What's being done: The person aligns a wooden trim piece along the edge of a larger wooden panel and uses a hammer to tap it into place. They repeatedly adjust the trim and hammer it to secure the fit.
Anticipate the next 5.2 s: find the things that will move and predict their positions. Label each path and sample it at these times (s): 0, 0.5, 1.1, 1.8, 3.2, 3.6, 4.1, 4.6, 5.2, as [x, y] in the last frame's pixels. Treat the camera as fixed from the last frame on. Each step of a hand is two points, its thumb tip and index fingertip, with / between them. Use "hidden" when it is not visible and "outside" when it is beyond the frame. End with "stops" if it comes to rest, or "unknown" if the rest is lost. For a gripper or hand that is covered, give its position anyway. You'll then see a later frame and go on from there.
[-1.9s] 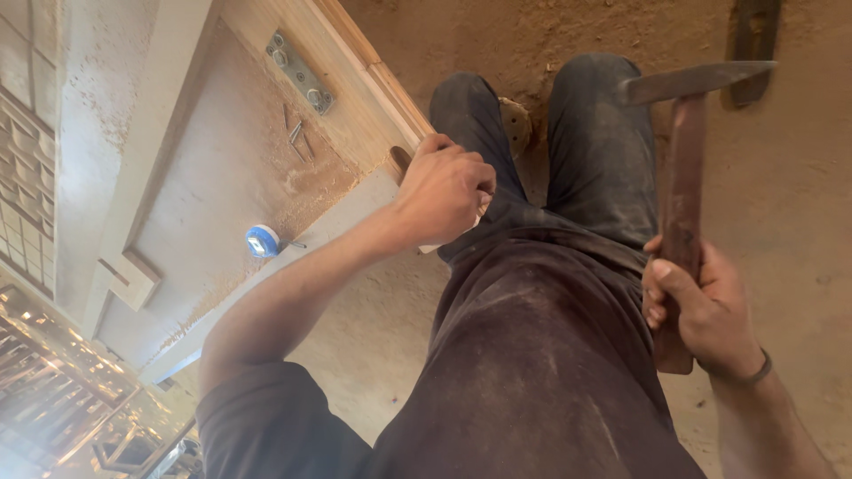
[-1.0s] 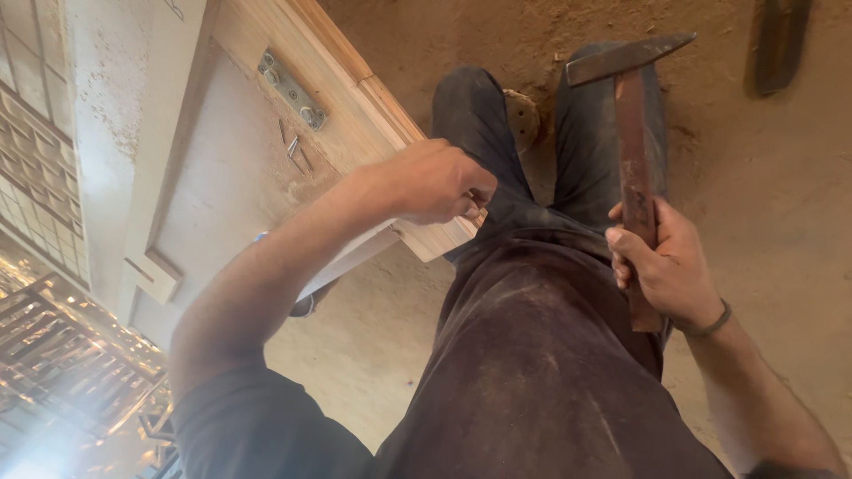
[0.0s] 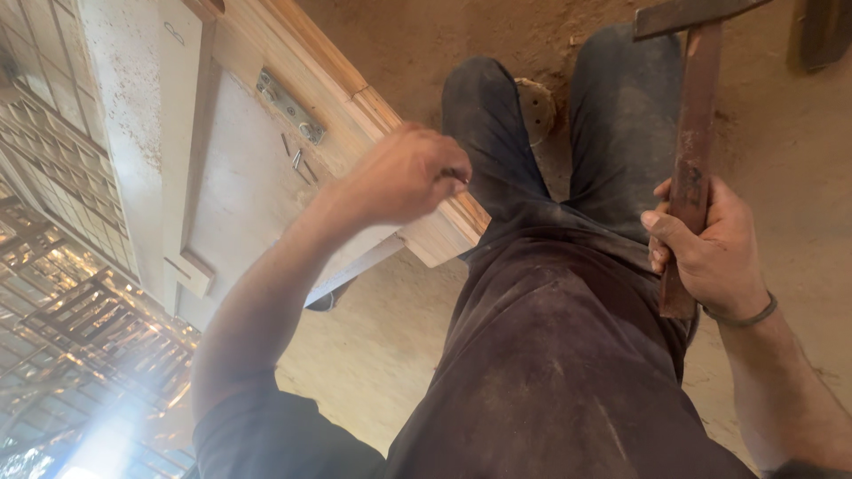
hammer with wooden handle: [694, 126] [690, 116] [691, 108] [659, 117] [554, 169] [563, 153] [553, 158] [534, 171] [619, 127]
left hand: [464, 182]/[461, 187] [444, 159]/[448, 161] [444, 160]/[438, 161] [436, 151]/[432, 155] [445, 148]/[433, 152] [439, 149]/[431, 155] [423, 155]/[417, 139] [432, 155]/[430, 131] [414, 178]/[433, 102]
right hand: [648, 214]/[662, 195] [644, 202]/[659, 184] [644, 195]/[658, 176] [619, 212]/[632, 189] [570, 252]/[579, 236] [566, 251]/[571, 230] [563, 246]/[565, 233] [555, 244]/[562, 219] [580, 236]/[585, 230]

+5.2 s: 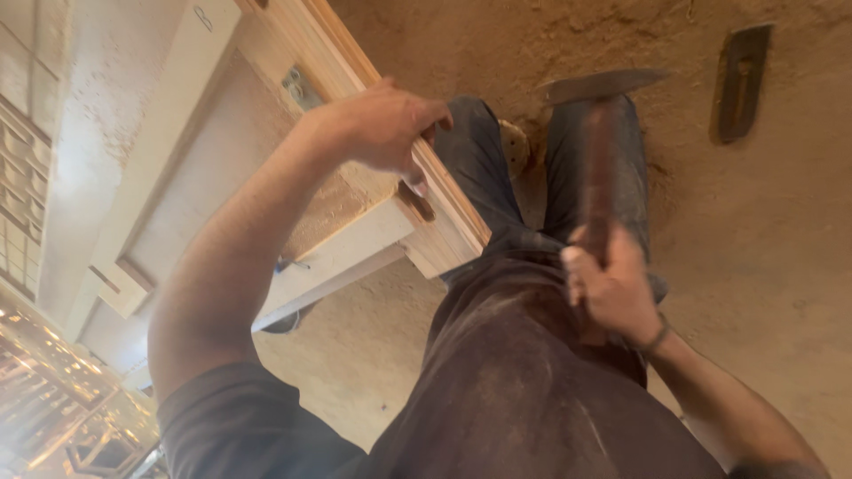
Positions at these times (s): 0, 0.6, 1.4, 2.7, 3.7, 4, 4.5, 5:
hammer with wooden handle: [599, 166] [598, 161] [519, 210] [685, 175] [651, 163] [644, 165] [636, 182] [633, 187]
left hand: [425, 191]/[445, 127] [426, 191]/[445, 120] [424, 187]/[442, 116] [476, 232]/[462, 214] [494, 200]/[499, 165] [284, 142]/[267, 138] [248, 148]/[247, 143] [295, 131]/[275, 125]
right hand: [564, 256]/[567, 251] [559, 253]/[564, 244] [550, 268]/[556, 256] [645, 204]/[646, 206] [607, 181]/[614, 191] [599, 179]/[603, 188] [592, 188]/[598, 199] [590, 192]/[599, 203]

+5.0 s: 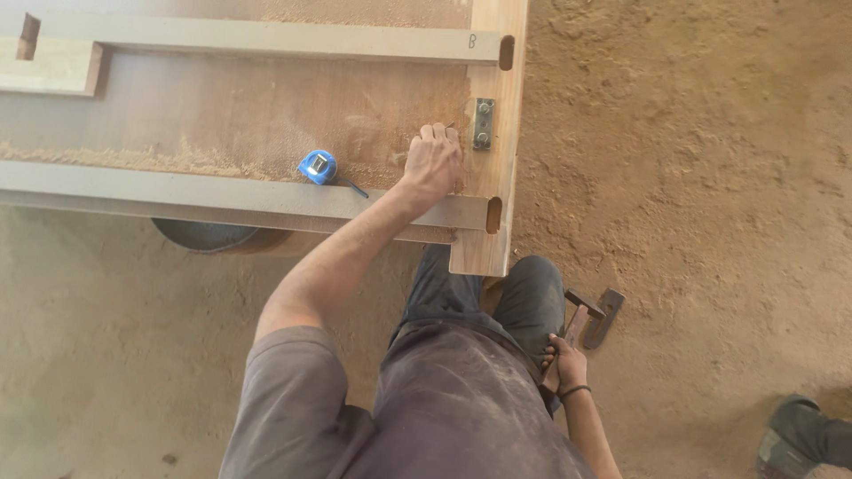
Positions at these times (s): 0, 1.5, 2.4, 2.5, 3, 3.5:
hammer with wooden handle: [574, 329] [576, 321] [623, 311] [621, 312] [629, 303] [600, 334]
blue tape measure: [317, 166] [317, 166] [310, 162] [343, 171] [359, 178] [372, 171]
dark metal plane blade: [602, 319] [602, 319] [602, 319] [602, 319] [606, 311] [574, 340]
left hand: [458, 140]/[448, 127] [414, 83]/[425, 87] [323, 143]/[316, 176] [353, 161]/[339, 189] [368, 170]/[354, 187] [389, 163]/[377, 182]
right hand: [546, 318]/[547, 329] [548, 317]/[549, 328] [591, 309]/[609, 314] [589, 305]/[617, 319] [599, 283]/[649, 310] [568, 328]/[569, 337]

